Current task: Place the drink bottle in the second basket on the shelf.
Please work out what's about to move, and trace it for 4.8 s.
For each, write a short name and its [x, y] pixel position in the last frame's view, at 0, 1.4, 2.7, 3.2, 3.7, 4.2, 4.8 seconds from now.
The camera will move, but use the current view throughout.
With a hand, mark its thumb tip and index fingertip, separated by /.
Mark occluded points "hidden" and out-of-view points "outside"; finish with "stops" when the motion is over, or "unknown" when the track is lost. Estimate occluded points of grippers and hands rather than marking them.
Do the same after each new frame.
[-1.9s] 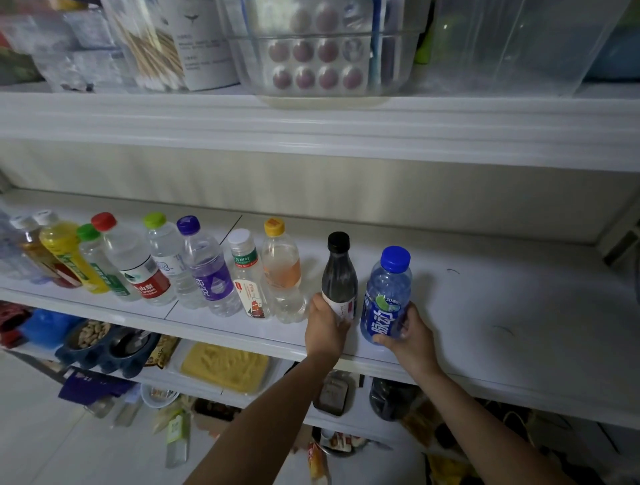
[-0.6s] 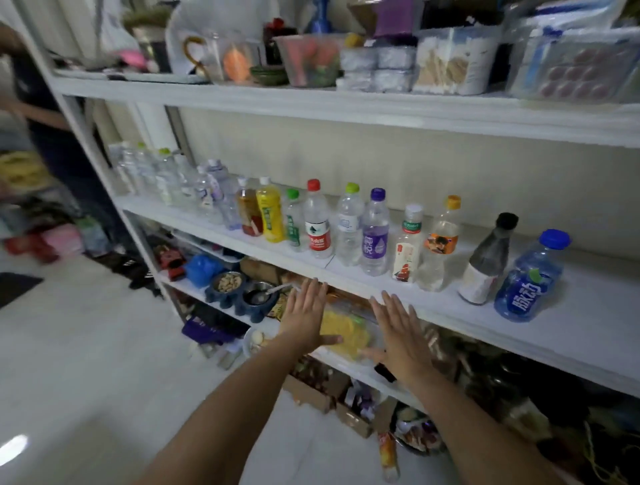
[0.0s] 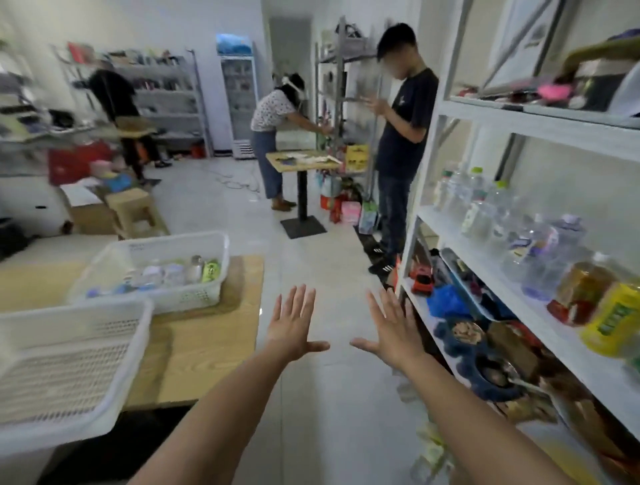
clear water bottle with lime cap: [175, 273] [175, 273] [173, 273] [173, 275] [171, 278] [163, 260] [211, 225]
green tea bottle with green cap: [210, 272] [210, 272] [207, 267] [207, 268] [206, 269] [192, 246] [240, 211]
left hand: [330, 339]/[310, 285] [191, 277]/[163, 259] [175, 282]/[161, 282] [180, 278]/[163, 283] [180, 282]/[165, 284] [169, 269]/[168, 263] [215, 235]/[217, 226]
right hand: [349, 336]/[369, 286] [208, 267]/[213, 241] [201, 282]/[218, 260] [197, 275]/[219, 260] [198, 276]/[212, 272] [191, 255]/[192, 251] [240, 219]/[247, 211]

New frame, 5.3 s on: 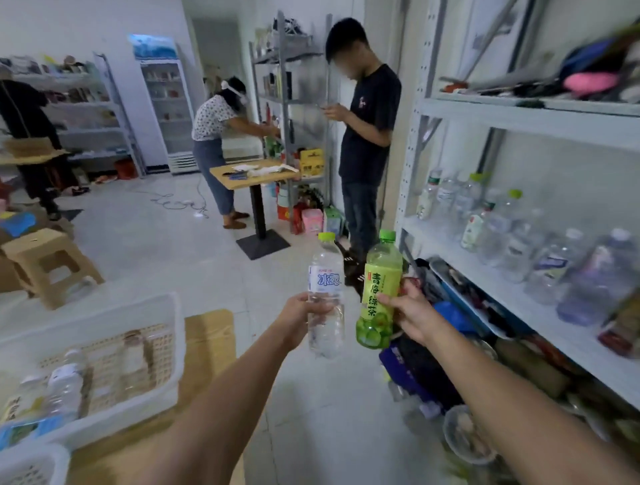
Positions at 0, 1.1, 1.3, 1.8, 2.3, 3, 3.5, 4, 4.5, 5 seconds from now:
clear water bottle with lime cap: [326, 294] outside hidden hidden hidden hidden hidden hidden hidden hidden
left hand: [333, 315]/[336, 303] outside unknown

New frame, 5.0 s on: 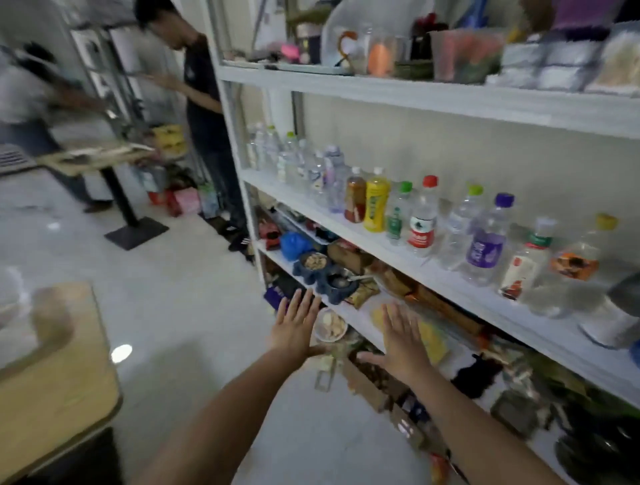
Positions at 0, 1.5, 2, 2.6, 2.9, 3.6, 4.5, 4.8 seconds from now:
orange-label tea bottle with brown cap: hidden outside outside outside outside outside outside [44, 213]
left hand: [331, 342]/[316, 290] outside outside outside outside outside outside outside
right hand: [356, 351]/[384, 296] outside outside outside outside outside/[4, 342] outside [18, 226]/[52, 209]

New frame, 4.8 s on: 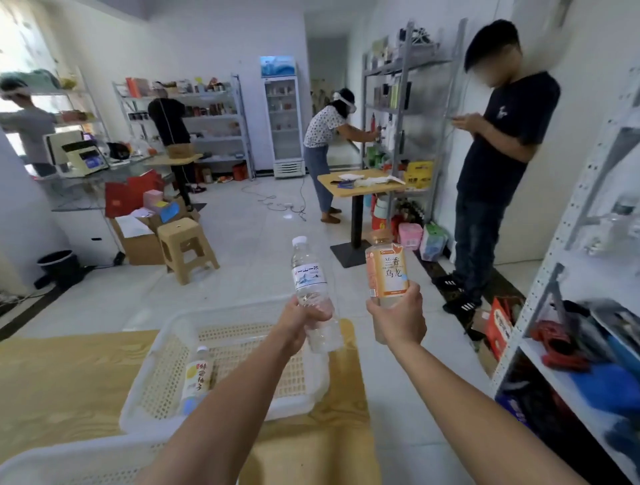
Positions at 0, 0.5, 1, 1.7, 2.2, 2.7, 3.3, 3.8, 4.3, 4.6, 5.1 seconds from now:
clear water bottle with white cap: [313, 294] outside hidden hidden hidden hidden hidden hidden hidden hidden hidden
orange-label tea bottle with brown cap: [387, 282] outside hidden hidden hidden hidden hidden hidden hidden hidden hidden
left hand: [329, 323]/[327, 301] outside unknown
right hand: [371, 298]/[402, 285] outside unknown

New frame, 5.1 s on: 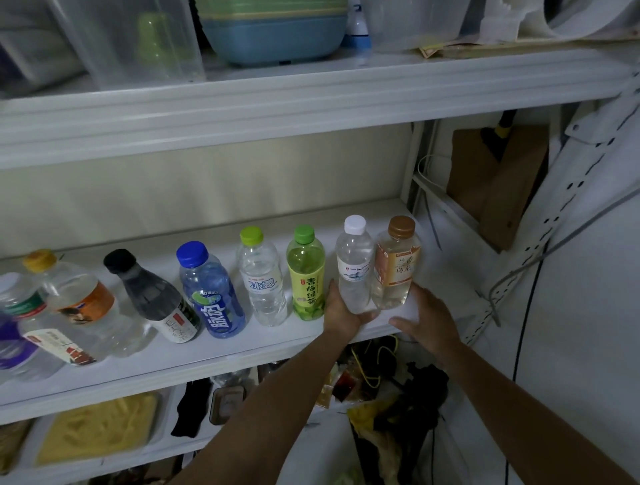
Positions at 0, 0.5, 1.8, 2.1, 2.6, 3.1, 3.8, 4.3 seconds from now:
left hand: [382, 315]/[342, 282] [245, 426]/[227, 360] unknown
right hand: [387, 320]/[406, 286] [274, 424]/[301, 351] unknown

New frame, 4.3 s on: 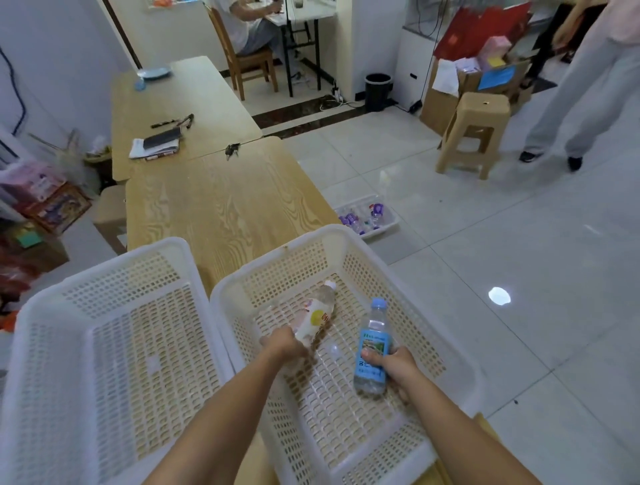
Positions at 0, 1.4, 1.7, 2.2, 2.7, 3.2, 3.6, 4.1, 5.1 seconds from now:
honey pomelo bottle with cream label: [310, 322] outside hidden hidden hidden hidden hidden hidden hidden

